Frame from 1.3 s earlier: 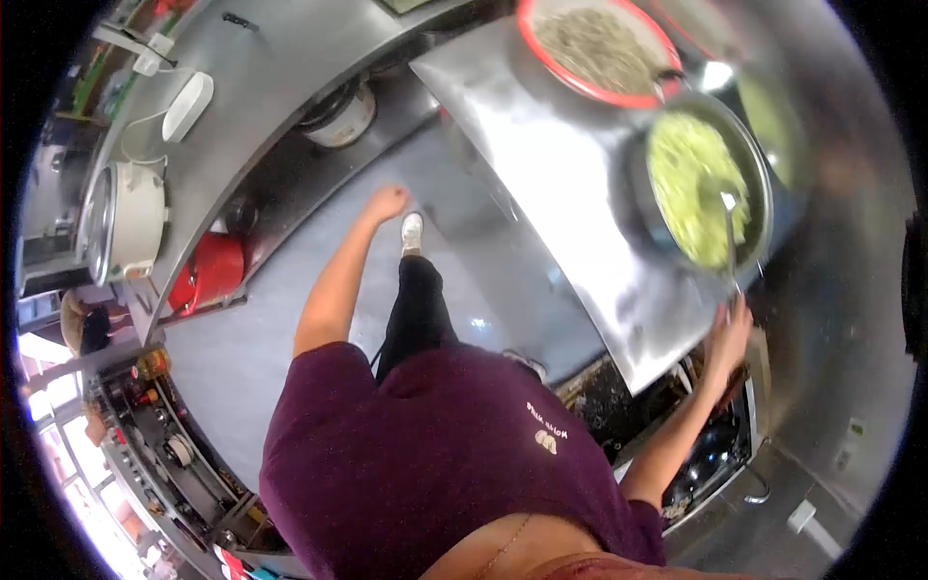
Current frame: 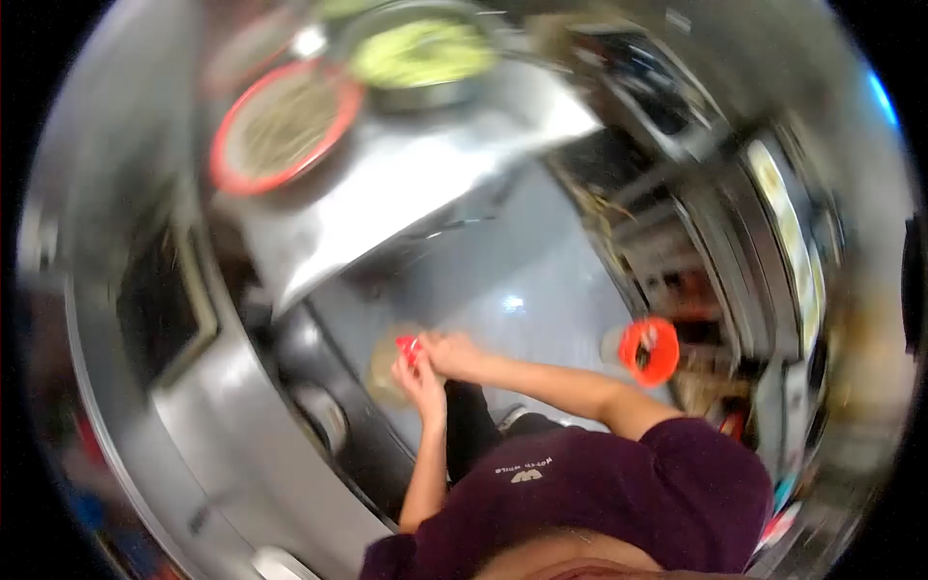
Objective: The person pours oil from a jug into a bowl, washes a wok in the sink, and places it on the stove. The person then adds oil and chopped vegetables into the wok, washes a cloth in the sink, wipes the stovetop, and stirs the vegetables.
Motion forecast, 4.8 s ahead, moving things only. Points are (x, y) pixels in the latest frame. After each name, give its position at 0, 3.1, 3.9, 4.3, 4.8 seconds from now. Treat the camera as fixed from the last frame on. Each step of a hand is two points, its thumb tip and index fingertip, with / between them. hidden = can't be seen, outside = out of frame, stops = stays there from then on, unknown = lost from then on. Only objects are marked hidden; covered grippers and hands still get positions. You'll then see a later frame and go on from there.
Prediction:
clear plastic oil jug with red handle: (392, 365) hidden (861, 238) (855, 230) (850, 223)

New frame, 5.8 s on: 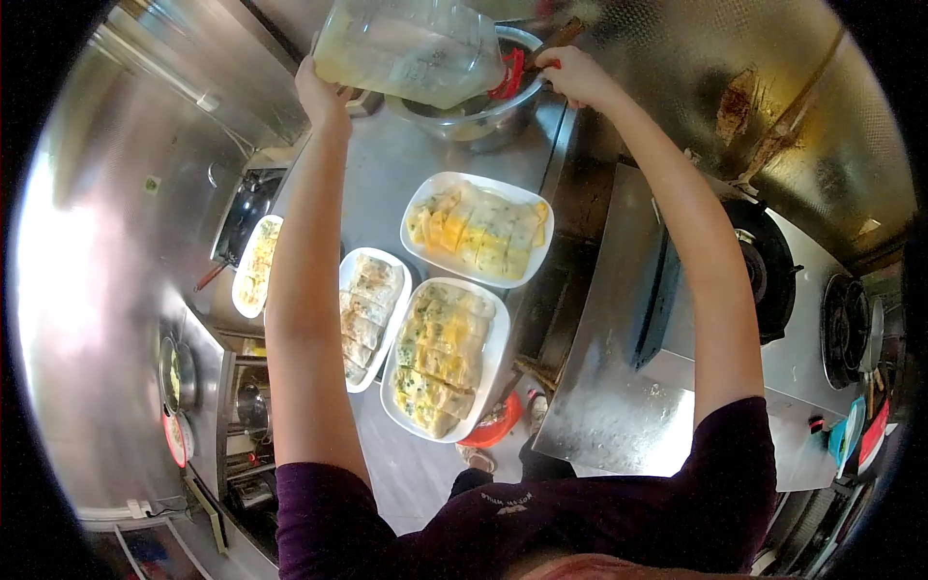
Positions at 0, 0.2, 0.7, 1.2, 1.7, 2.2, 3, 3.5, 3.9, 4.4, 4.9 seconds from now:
clear plastic oil jug with red handle: (412, 52) (414, 51) (413, 51) (410, 48) (392, 21) outside outside outside outside (417, 5) (413, 11)
left hand: (313, 58)/(327, 55) (312, 59)/(325, 55) (306, 65)/(317, 62) (315, 65)/(346, 59) outside outside outside outside unknown
right hand: (548, 71)/(539, 67) (540, 66)/(532, 62) (519, 60)/(511, 54) (512, 56)/(515, 54) (473, 48)/(477, 54) (486, 42)/(483, 39) (496, 45)/(497, 44) (486, 40)/(488, 43) unknown

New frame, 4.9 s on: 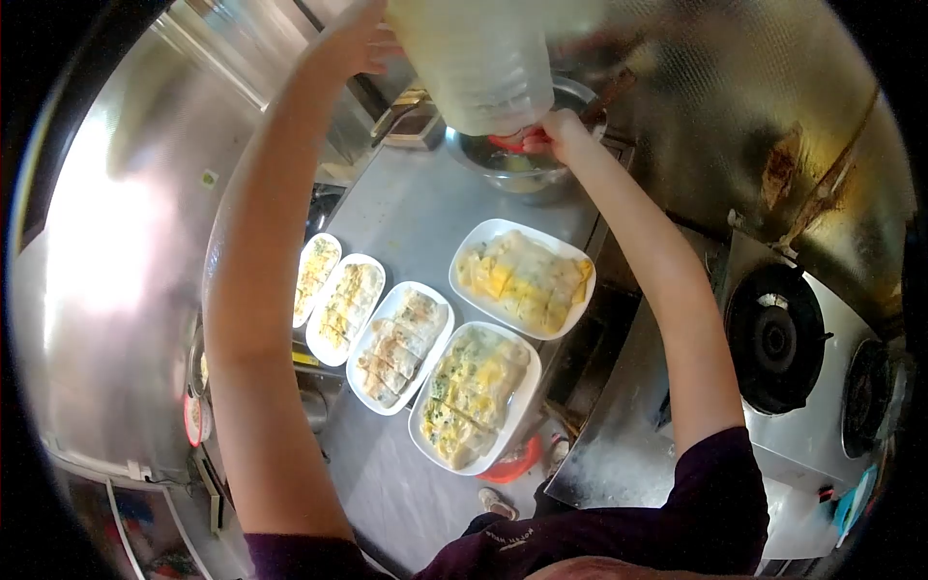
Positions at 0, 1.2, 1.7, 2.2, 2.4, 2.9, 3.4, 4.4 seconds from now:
clear plastic oil jug with red handle: (476, 61) (392, 139) (250, 340) (197, 493) (238, 537) (289, 576) (252, 537) (242, 490)
left hand: outside/(393, 20) (369, 225)/(382, 205) unknown
right hand: (524, 113)/(525, 120) (474, 22)/(489, 23) unknown

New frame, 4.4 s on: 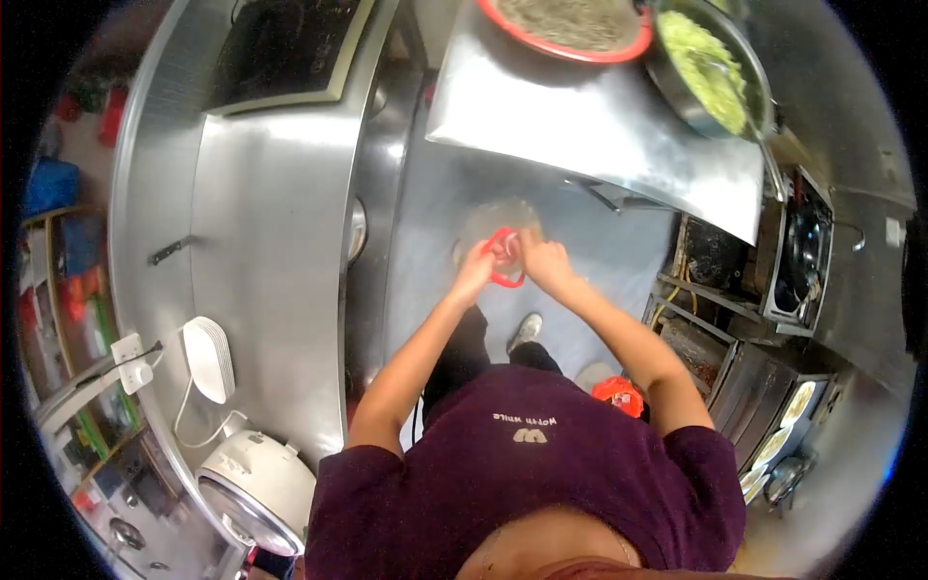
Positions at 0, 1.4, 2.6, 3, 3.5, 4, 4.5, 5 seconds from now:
left hand: (494, 257)/(499, 249) (432, 171)/(434, 175) (821, 282)/(816, 280) (826, 229)/(829, 230) (819, 233)/(822, 231) (802, 293)/(796, 287) (805, 263)/(801, 259) (802, 206)/(799, 191)
right hand: (515, 250)/(523, 237) (584, 304)/(585, 300) (791, 328)/(791, 325) (826, 286)/(824, 286) (830, 242)/(829, 239) (825, 293)/(823, 292) (825, 266)/(821, 263) (799, 240)/(800, 247)

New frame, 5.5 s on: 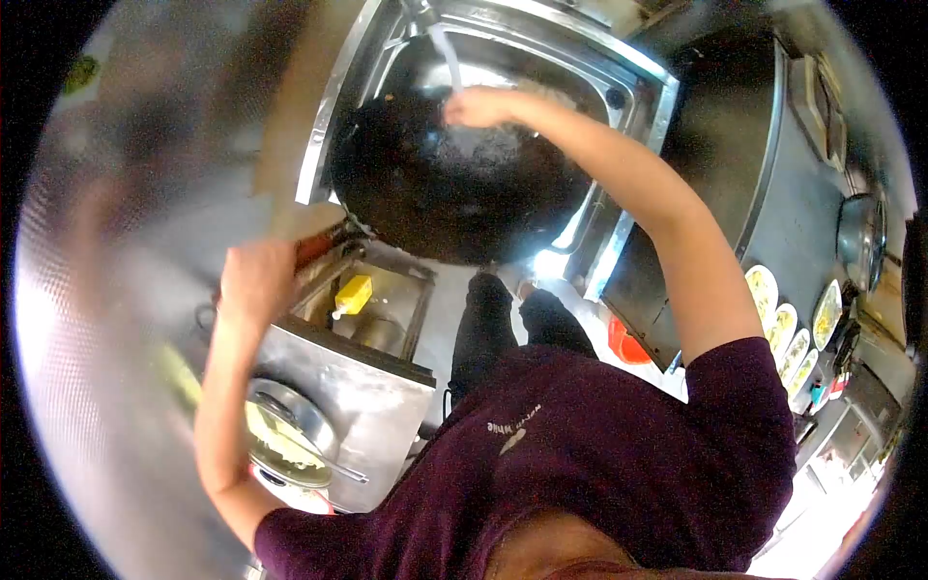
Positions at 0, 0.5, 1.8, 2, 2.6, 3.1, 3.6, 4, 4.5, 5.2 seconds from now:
black wok with wooden handle: (457, 177) (481, 189) (465, 136) (477, 125) (475, 131) (477, 133) (472, 138) (475, 143) (480, 142) (487, 140)
beige dishcloth: (571, 55) (571, 55) (421, 75) (397, 135) (412, 82) (433, 84) (511, 172) (396, 129) (511, 122) (537, 109)
left hand: (283, 265)/(281, 260) (222, 172)/(223, 169) (311, 175)/(315, 172) (311, 173)/(313, 173) (310, 178)/(318, 167) (313, 179)/(321, 165) (308, 179)/(316, 173) (308, 181)/(320, 170) (314, 176)/(328, 162) (314, 176)/(331, 157)
right hand: (447, 122)/(448, 120) (509, 72)/(506, 65) (413, 72)/(409, 69) (419, 152)/(409, 146) (419, 83)/(421, 73) (422, 98)/(426, 93) (521, 178)/(524, 170) (384, 108)/(384, 117) (508, 125)/(508, 126) (546, 115)/(557, 107)

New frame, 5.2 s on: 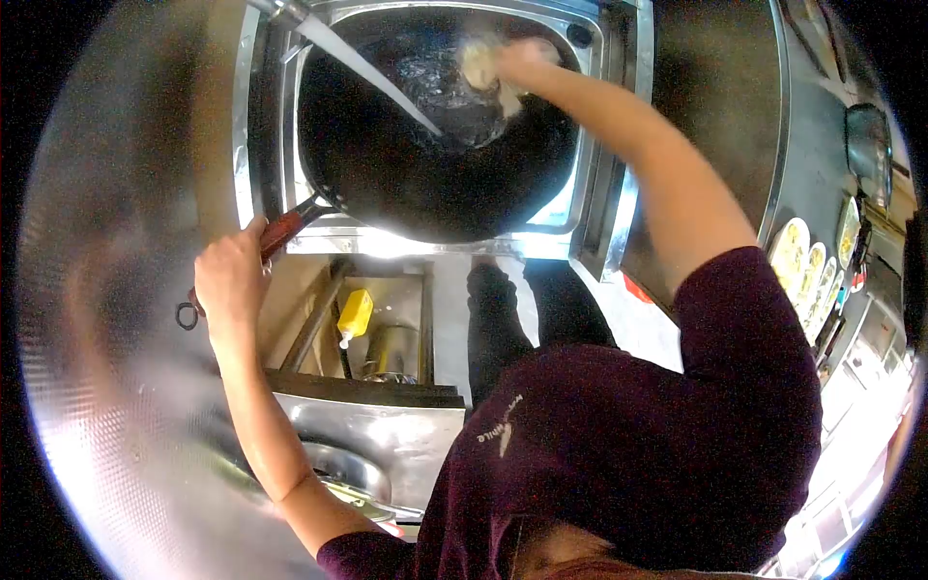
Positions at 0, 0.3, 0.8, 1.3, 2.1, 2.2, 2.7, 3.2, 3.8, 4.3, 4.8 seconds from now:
black wok with wooden handle: (438, 128) (436, 128) (436, 129) (434, 130) (438, 123) (438, 123) (438, 123) (438, 123) (491, 155) (612, 541) (624, 517)
beige dishcloth: (487, 70) (404, 128) (459, 82) (456, 192) (572, 22) (572, 22) (572, 22) (572, 22) (572, 22) (572, 22) hidden
left hand: (247, 256)/(257, 226) (248, 259)/(258, 231) (243, 247)/(254, 234) (263, 260)/(257, 237) (381, 60)/(392, 59) (327, 98)/(320, 97) (297, 108)/(305, 107) (287, 87)/(263, 57) (207, 254)/(243, 277) unknown
right hand: (501, 74)/(511, 61) (410, 148)/(412, 140) (439, 91)/(438, 75) (483, 198)/(457, 196) (556, 74)/(550, 66) (470, 83)/(466, 81) (356, 97)/(362, 102) (444, 112)/(436, 99) (674, 129)/(639, 109) (760, 466)/(763, 462) (661, 430)/(660, 418)

